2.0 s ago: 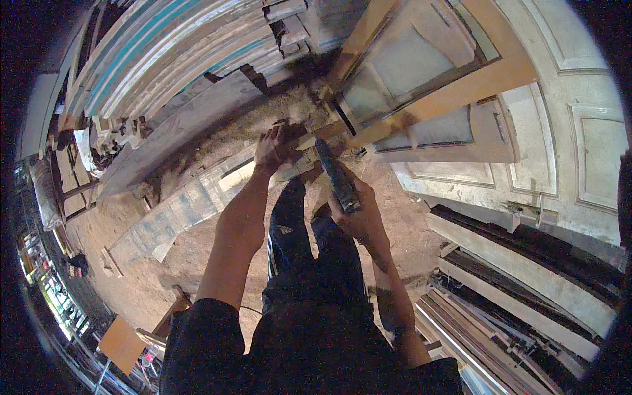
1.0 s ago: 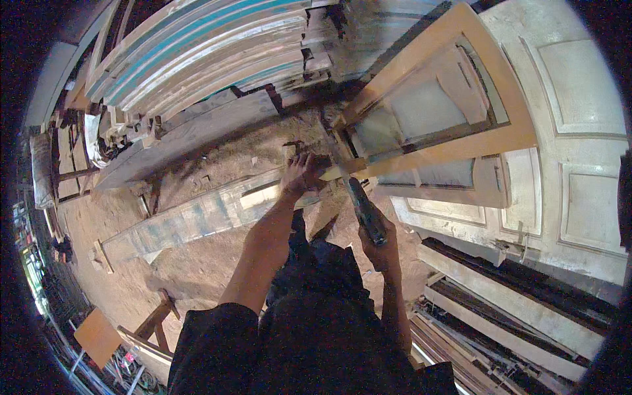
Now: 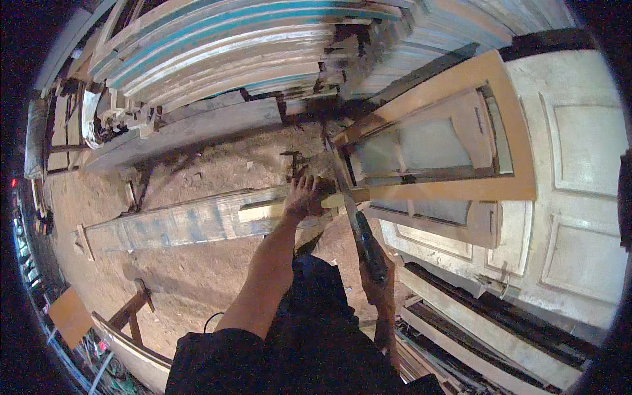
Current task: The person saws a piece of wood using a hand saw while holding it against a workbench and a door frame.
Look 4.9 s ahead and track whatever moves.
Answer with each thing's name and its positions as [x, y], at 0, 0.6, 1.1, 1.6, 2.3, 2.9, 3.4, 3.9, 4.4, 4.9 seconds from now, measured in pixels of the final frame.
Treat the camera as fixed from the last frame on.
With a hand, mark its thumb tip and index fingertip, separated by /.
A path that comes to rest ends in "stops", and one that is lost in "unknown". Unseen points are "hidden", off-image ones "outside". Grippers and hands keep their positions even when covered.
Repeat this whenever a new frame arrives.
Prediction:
hand saw with black handle: [353, 209] [351, 207] [352, 197] [354, 211] [353, 213] [364, 230] [370, 231] [412, 207] [478, 226] [414, 234]
pale wooden strip: [304, 204] [304, 208] [302, 208] [306, 205] [305, 202] [306, 201] [302, 202] [301, 189] [298, 189] [302, 184]
left hand: [324, 212]/[314, 176] [326, 214]/[314, 179] [322, 213]/[315, 180] [325, 211]/[316, 176] [328, 210]/[315, 171] [328, 208]/[317, 172] [325, 208]/[318, 173] [320, 199]/[320, 170] [317, 196]/[310, 165] [319, 191]/[315, 161]
right hand: [360, 264]/[366, 240] [364, 259]/[369, 238] [365, 214]/[376, 183] [364, 269]/[376, 244] [363, 265]/[373, 246] [385, 292]/[396, 274] [406, 304]/[403, 287] [409, 323]/[409, 313] [428, 346]/[425, 340] [399, 328]/[402, 320]

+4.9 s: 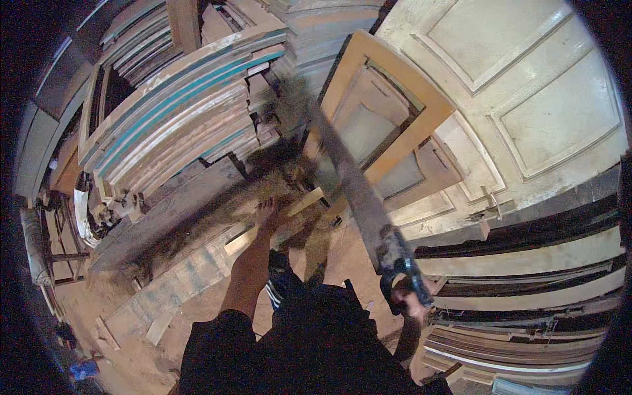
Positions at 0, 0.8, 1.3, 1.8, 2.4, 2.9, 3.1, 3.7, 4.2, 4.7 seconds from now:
hand saw with black handle: [363, 202] [328, 240] [333, 239] [327, 239] [329, 233] [331, 246] [325, 236] [329, 233] [317, 227] [316, 215]
pale wooden strip: [275, 219] [274, 225] [280, 225] [273, 225] [272, 226] [269, 229] [263, 226] [278, 230] [270, 231] [277, 231]
left hand: [290, 220]/[277, 197] [291, 227]/[276, 202] [294, 224]/[276, 201] [293, 228]/[282, 203] [289, 222]/[280, 202] [291, 225]/[279, 203] [286, 223]/[279, 202] [292, 231]/[278, 205] [287, 229]/[273, 205] [295, 230]/[286, 207]
right hand: [398, 289]/[399, 283] [358, 290]/[358, 266] [358, 286]/[358, 263] [359, 288]/[356, 264] [360, 278]/[360, 255] [359, 297]/[358, 269] [357, 285]/[354, 259] [350, 281]/[349, 254] [356, 280]/[348, 249] [340, 261]/[332, 232]

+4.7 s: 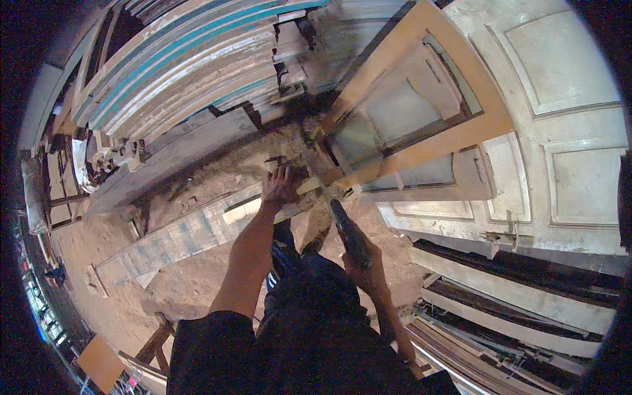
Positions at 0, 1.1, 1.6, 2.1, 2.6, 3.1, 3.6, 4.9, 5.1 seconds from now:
hand saw with black handle: [333, 200] [331, 206] [335, 204] [335, 208] [336, 222] [336, 218] [345, 231] [323, 192] [341, 215]
pale wooden strip: [282, 195] [263, 193] [265, 195] [272, 200] [278, 198] [279, 198] [283, 196] stops
left hand: [302, 197]/[298, 169] [288, 189]/[286, 168] [289, 193]/[284, 169] [293, 198]/[282, 168] [300, 201]/[288, 172] [304, 201]/[291, 171] [303, 198]/[297, 175] [301, 203]/[292, 176] [304, 204]/[293, 170]
right hand: [348, 260]/[348, 224] [335, 270]/[350, 227] [338, 269]/[352, 227] [344, 266]/[354, 226] [354, 276]/[359, 240] [360, 274]/[360, 241] [365, 288]/[371, 261] [349, 256]/[347, 223] [367, 276]/[366, 240]

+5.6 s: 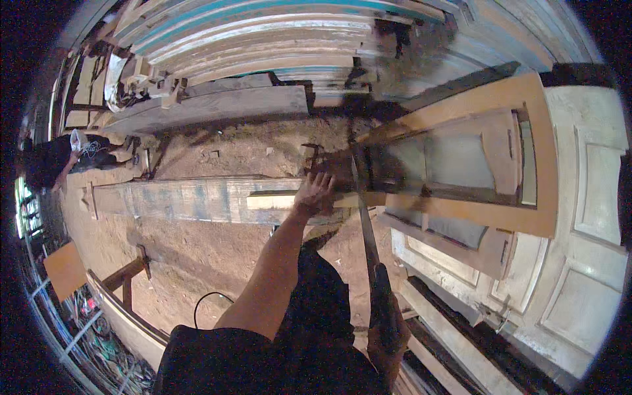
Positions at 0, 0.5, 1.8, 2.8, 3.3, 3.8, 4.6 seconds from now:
hand saw with black handle: [370, 245] [374, 246] [372, 232] [373, 254] [370, 251] [372, 234] [380, 264]
left hand: [329, 205]/[334, 175] [337, 207]/[337, 176] [337, 212]/[337, 176] [330, 192]/[326, 171] [338, 210]/[339, 173] [340, 204]/[341, 173] [336, 204]/[340, 174]
right hand: [377, 316]/[387, 286] [377, 301]/[386, 281] [371, 294]/[388, 270] [379, 298]/[390, 277] [378, 303]/[389, 283] [376, 288]/[389, 267] [370, 305]/[388, 281]

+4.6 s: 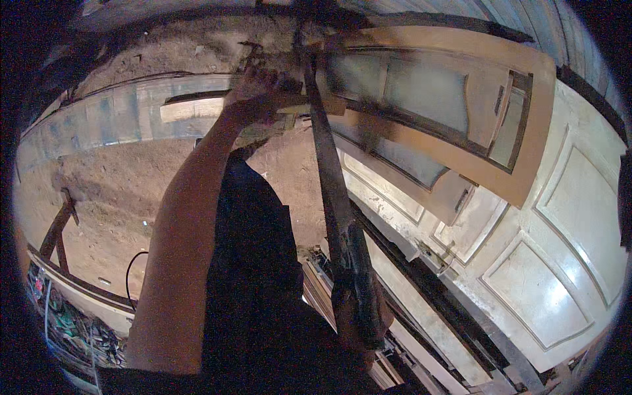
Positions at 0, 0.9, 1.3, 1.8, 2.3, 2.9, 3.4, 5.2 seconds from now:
hand saw with black handle: [336, 197] [324, 164] [326, 153] [332, 109] [344, 93] [327, 151] [298, 147] [295, 180]
pale wooden strip: [251, 105] [247, 105] [258, 112] [254, 118] [252, 124] [250, 106] [247, 96] [249, 112]
left hand: [273, 110]/[284, 74] [281, 113]/[281, 71] [289, 123]/[286, 79] [288, 134]/[282, 84] [285, 138]/[282, 92] [277, 121]/[274, 79] [261, 103]/[267, 63] [242, 120]/[229, 81]
right hand: [323, 251]/[347, 221] [328, 238]/[350, 211] [336, 241]/[360, 212] [363, 187]/[392, 141] [384, 119]/[394, 94] [331, 224]/[352, 189] [282, 212]/[293, 198] [282, 239]/[293, 223]

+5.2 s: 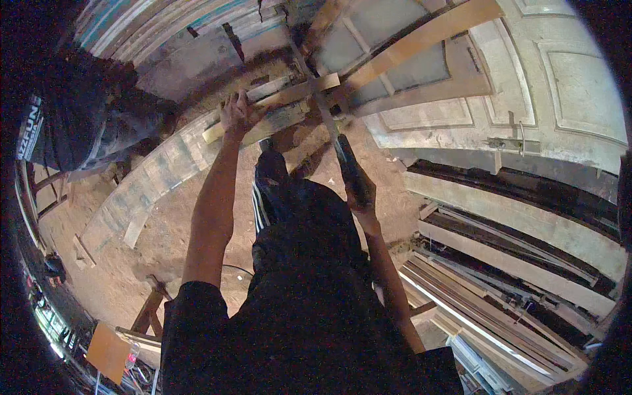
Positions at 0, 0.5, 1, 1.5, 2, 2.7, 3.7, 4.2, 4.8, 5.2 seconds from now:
hand saw with black handle: [329, 123] [337, 142] [334, 147] [340, 153] [342, 159] [342, 153] [338, 147] [339, 142] [338, 137] [337, 136]
pale wooden strip: [271, 103] [279, 122] [279, 128] [284, 138] [284, 144] [283, 138] [278, 128] [281, 125] [282, 121] [282, 119]
left hand: [268, 110]/[244, 90] [279, 129]/[254, 105] [280, 134]/[253, 113] [288, 144]/[258, 116] [287, 150]/[255, 124] [287, 142]/[257, 116] [281, 127]/[251, 100] [284, 127]/[258, 97] [284, 124]/[254, 97] [282, 125]/[252, 99]
right hand: [348, 184]/[350, 164] [352, 201]/[358, 181] [353, 210]/[357, 194] [359, 223]/[361, 211] [370, 227]/[364, 215] [360, 220]/[366, 204] [353, 209]/[359, 189] [355, 205]/[360, 187] [355, 200]/[359, 183] [355, 194]/[360, 180]

